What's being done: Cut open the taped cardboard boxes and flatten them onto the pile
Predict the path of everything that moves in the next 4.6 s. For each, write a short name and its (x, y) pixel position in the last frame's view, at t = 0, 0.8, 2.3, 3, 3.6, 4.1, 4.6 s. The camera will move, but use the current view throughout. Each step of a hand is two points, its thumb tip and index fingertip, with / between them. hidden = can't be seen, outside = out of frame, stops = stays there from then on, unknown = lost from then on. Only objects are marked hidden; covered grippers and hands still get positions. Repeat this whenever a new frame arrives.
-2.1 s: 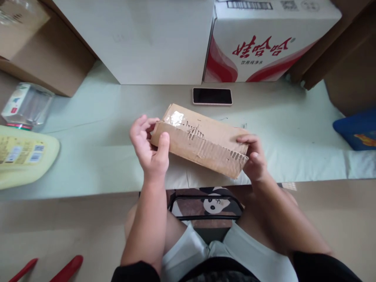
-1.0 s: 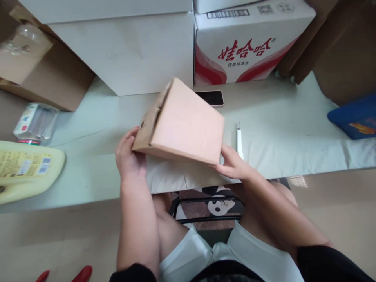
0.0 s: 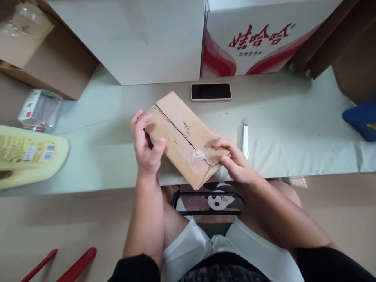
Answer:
white utility knife: (246, 139) (246, 139) (231, 198) (247, 205) (237, 137) (229, 134) (235, 130)
left hand: (160, 140)/(150, 116) (159, 142)/(158, 126) (168, 141)/(163, 127) (167, 141)/(163, 127) (184, 149)/(170, 127) (192, 157)/(184, 157) (191, 158)/(198, 161)
right hand: (219, 158)/(209, 149) (233, 136)/(234, 127) (218, 175)/(218, 186) (227, 184)/(230, 193) (235, 139)/(232, 132) (231, 138)/(229, 129) (226, 140)/(223, 135)

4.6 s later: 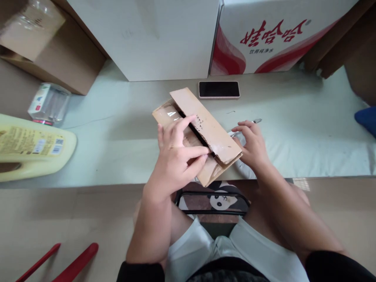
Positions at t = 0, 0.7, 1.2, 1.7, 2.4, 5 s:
small taped cardboard box: (199, 135) (198, 135) (199, 135) (190, 126) (200, 116) outside
left hand: (201, 154)/(207, 157) (200, 155)/(208, 158) (204, 148)/(206, 143) (157, 128)/(159, 131) (157, 128)/(164, 130) (151, 123)/(160, 125)
right hand: (234, 138)/(231, 133) (230, 140)/(227, 136) (224, 147)/(215, 141) (231, 139)/(222, 135) (224, 147)/(229, 135) outside

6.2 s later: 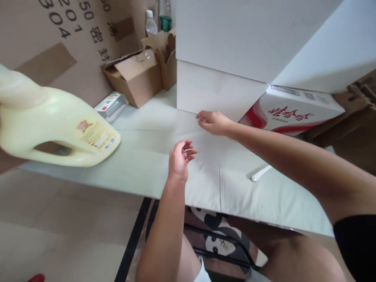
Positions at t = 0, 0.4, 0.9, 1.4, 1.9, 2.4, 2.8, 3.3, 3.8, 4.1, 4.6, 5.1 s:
small taped cardboard box: (135, 77) (135, 77) (146, 82) (185, 117) (241, 169) (247, 168) (244, 169) (248, 173) (246, 173) (249, 173) (249, 168) (243, 166)
left hand: (185, 142)/(190, 143) (163, 142)/(168, 146) (154, 146)/(159, 149) (155, 143)/(158, 137) (228, 158)/(223, 167) (233, 149)/(229, 143) (226, 149)/(218, 136) (237, 155)/(216, 174) (234, 156)/(219, 169) (237, 158)/(225, 168) (240, 161)/(223, 156) (224, 149)/(209, 144)
right hand: (201, 123)/(196, 120) (134, 103)/(125, 85) (142, 94)/(148, 82) unknown

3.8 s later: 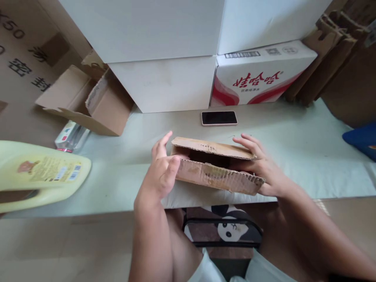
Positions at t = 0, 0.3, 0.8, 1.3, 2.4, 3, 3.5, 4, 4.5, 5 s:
small taped cardboard box: (214, 164) (216, 164) (215, 158) (216, 156) (216, 158) (222, 170) (228, 164) (219, 158) (209, 151) (214, 135)
left hand: (176, 158)/(183, 169) (174, 161)/(187, 167) (180, 161)/(178, 157) (168, 151)/(162, 147) (174, 146)/(161, 146) (184, 180)/(172, 152) (180, 188)/(187, 149) (194, 165)/(179, 139) (172, 151)/(175, 148) (162, 148)/(179, 144)
right hand: (242, 182)/(229, 174) (246, 171)/(236, 171) (260, 169)/(245, 161) (274, 166)/(252, 154) (278, 162)/(251, 156) (284, 176)/(267, 172) (268, 161)/(243, 150) (252, 160)/(269, 126) (255, 152)/(239, 136) (248, 164)/(234, 136)

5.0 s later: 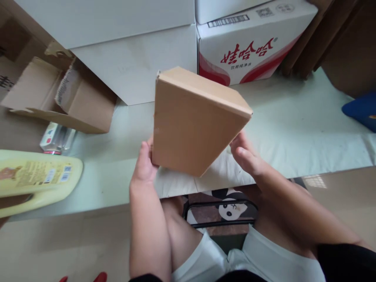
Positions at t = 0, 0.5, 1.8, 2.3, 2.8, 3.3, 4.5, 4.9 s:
small taped cardboard box: (197, 121) (205, 138) (194, 140) (198, 137) (198, 138) (197, 138) (198, 137) (175, 135)
white utility knife: (237, 125) (237, 125) (238, 134) (246, 169) (246, 182) (237, 180) hidden (246, 133)
left hand: (142, 141)/(165, 136) (184, 147)/(186, 156) (174, 139)/(178, 131) (194, 153)/(200, 145) (191, 151)/(199, 146) (191, 151)/(199, 146) (191, 150)/(196, 136) (159, 144)/(164, 134)
right hand: (234, 149)/(222, 121) (228, 151)/(215, 135) (231, 144)/(234, 140) (255, 190)/(245, 180) (243, 187)/(240, 189) (237, 181)/(225, 176) unknown

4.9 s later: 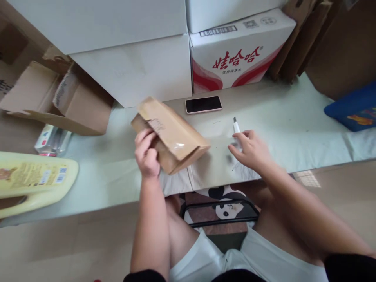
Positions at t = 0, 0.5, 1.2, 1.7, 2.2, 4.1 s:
small taped cardboard box: (170, 136) (183, 140) (196, 131) (193, 151) (177, 139) (304, 30)
left hand: (154, 144)/(160, 134) (152, 142)/(155, 143) (160, 145)/(164, 150) unknown
right hand: (230, 144)/(233, 136) (214, 163)/(210, 146) (225, 139)/(226, 144) (235, 142)/(233, 147) (240, 127)/(239, 123) (282, 100)/(283, 101)

